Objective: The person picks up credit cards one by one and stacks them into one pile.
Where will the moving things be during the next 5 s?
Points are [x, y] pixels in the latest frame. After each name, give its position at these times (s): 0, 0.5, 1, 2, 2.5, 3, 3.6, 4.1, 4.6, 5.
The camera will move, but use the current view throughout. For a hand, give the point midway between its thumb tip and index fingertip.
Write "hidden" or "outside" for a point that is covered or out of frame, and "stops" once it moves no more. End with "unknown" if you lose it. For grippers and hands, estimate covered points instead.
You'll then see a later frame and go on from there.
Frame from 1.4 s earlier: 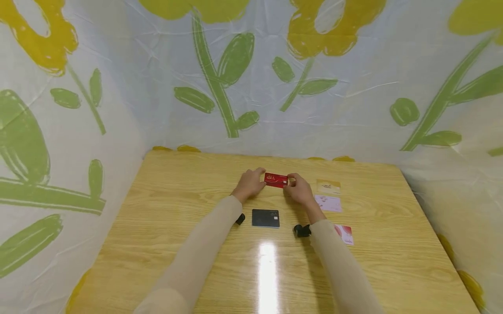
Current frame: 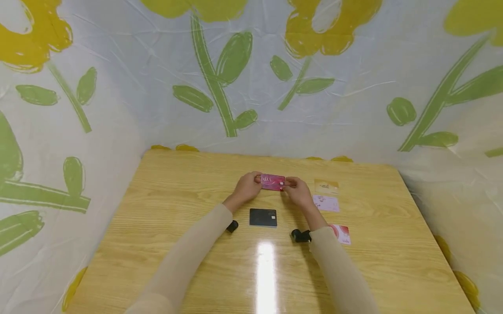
dark red VIP card: [273, 182] [271, 188] [267, 200] [265, 215] stops
left hand: [270, 179] [267, 184] [262, 196] [260, 212] [261, 214] [261, 214] [261, 214] [261, 214] [265, 205] [290, 193]
right hand: [293, 183] [291, 188] [289, 200] [286, 212] [285, 214] [285, 215] [285, 215] [285, 215] [289, 212] [309, 199]

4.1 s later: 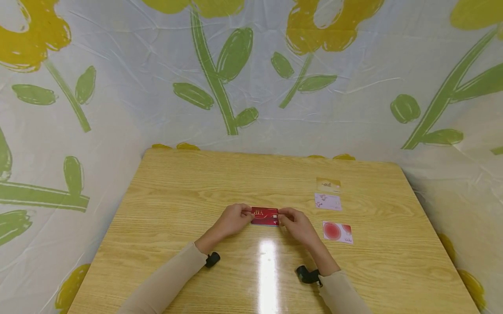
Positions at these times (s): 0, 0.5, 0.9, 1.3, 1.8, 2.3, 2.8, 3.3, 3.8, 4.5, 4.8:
beige and gold card: [329, 185] [329, 185] [329, 185] [329, 185] [329, 185] [328, 186] [328, 186] [328, 186] [326, 186] [318, 184] [305, 186]
left hand: [262, 213] [266, 204] [291, 191] [307, 185] [326, 188] [329, 189] [328, 189] [328, 189] [323, 186] [314, 180] [301, 182]
right hand: [286, 214] [290, 210] [310, 198] [334, 188] [349, 184] [346, 184] [346, 184] [347, 183] [345, 183] [338, 183] [327, 185]

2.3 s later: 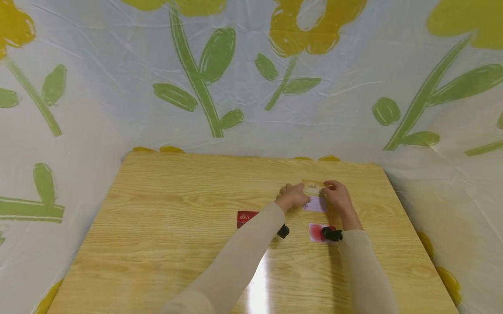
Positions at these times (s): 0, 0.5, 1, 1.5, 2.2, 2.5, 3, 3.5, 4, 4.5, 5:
beige and gold card: [314, 188] [314, 188] [314, 188] [312, 188] [303, 187] [291, 189] [271, 195] [254, 206] [251, 215] [251, 219] [251, 220]
left hand: [315, 191] [315, 191] [314, 190] [309, 188] [300, 182] [288, 184] [267, 190] [250, 199] [247, 211] [247, 215] [247, 216]
right hand: [332, 185] [332, 185] [333, 184] [330, 184] [324, 184] [313, 187] [293, 192] [277, 202] [273, 211] [272, 215] [272, 216]

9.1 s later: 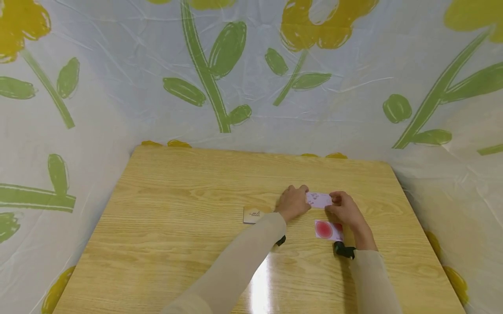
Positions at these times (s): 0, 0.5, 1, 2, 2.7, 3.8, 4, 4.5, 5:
lilac floral card: [319, 200] [319, 200] [316, 198] [285, 198] [258, 210] [256, 215] stops
left hand: [318, 198] [314, 201] [315, 201] [281, 193] [254, 208] stops
right hand: [336, 201] [336, 200] [336, 197] [307, 197] [281, 207] stops

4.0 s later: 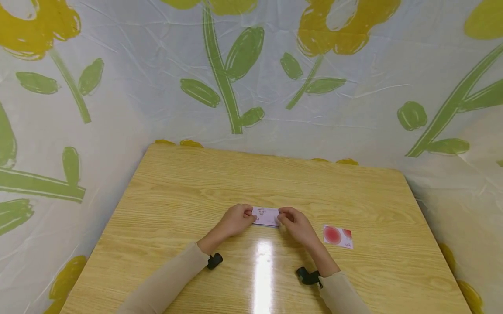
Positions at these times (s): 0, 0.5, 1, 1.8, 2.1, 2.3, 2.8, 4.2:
left hand: [263, 213] [263, 214] [265, 211] [318, 223] [331, 229] [333, 231] stops
right hand: [287, 213] [287, 213] [290, 213] [328, 215] [345, 219] [352, 225] [356, 237] [356, 235]

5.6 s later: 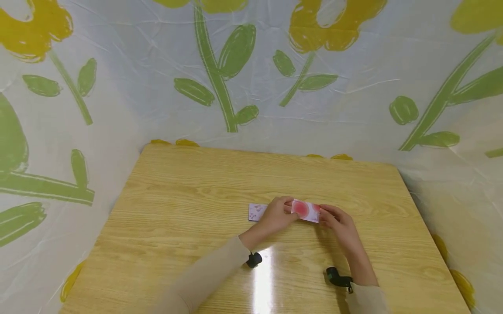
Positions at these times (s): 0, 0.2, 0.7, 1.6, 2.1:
white card with red circle: [305, 210] [294, 209] [269, 208] [262, 212] [263, 212]
left hand: [305, 207] [293, 205] [267, 205] [260, 208] [260, 209]
right hand: [329, 209] [318, 206] [293, 204] [285, 207] [284, 208]

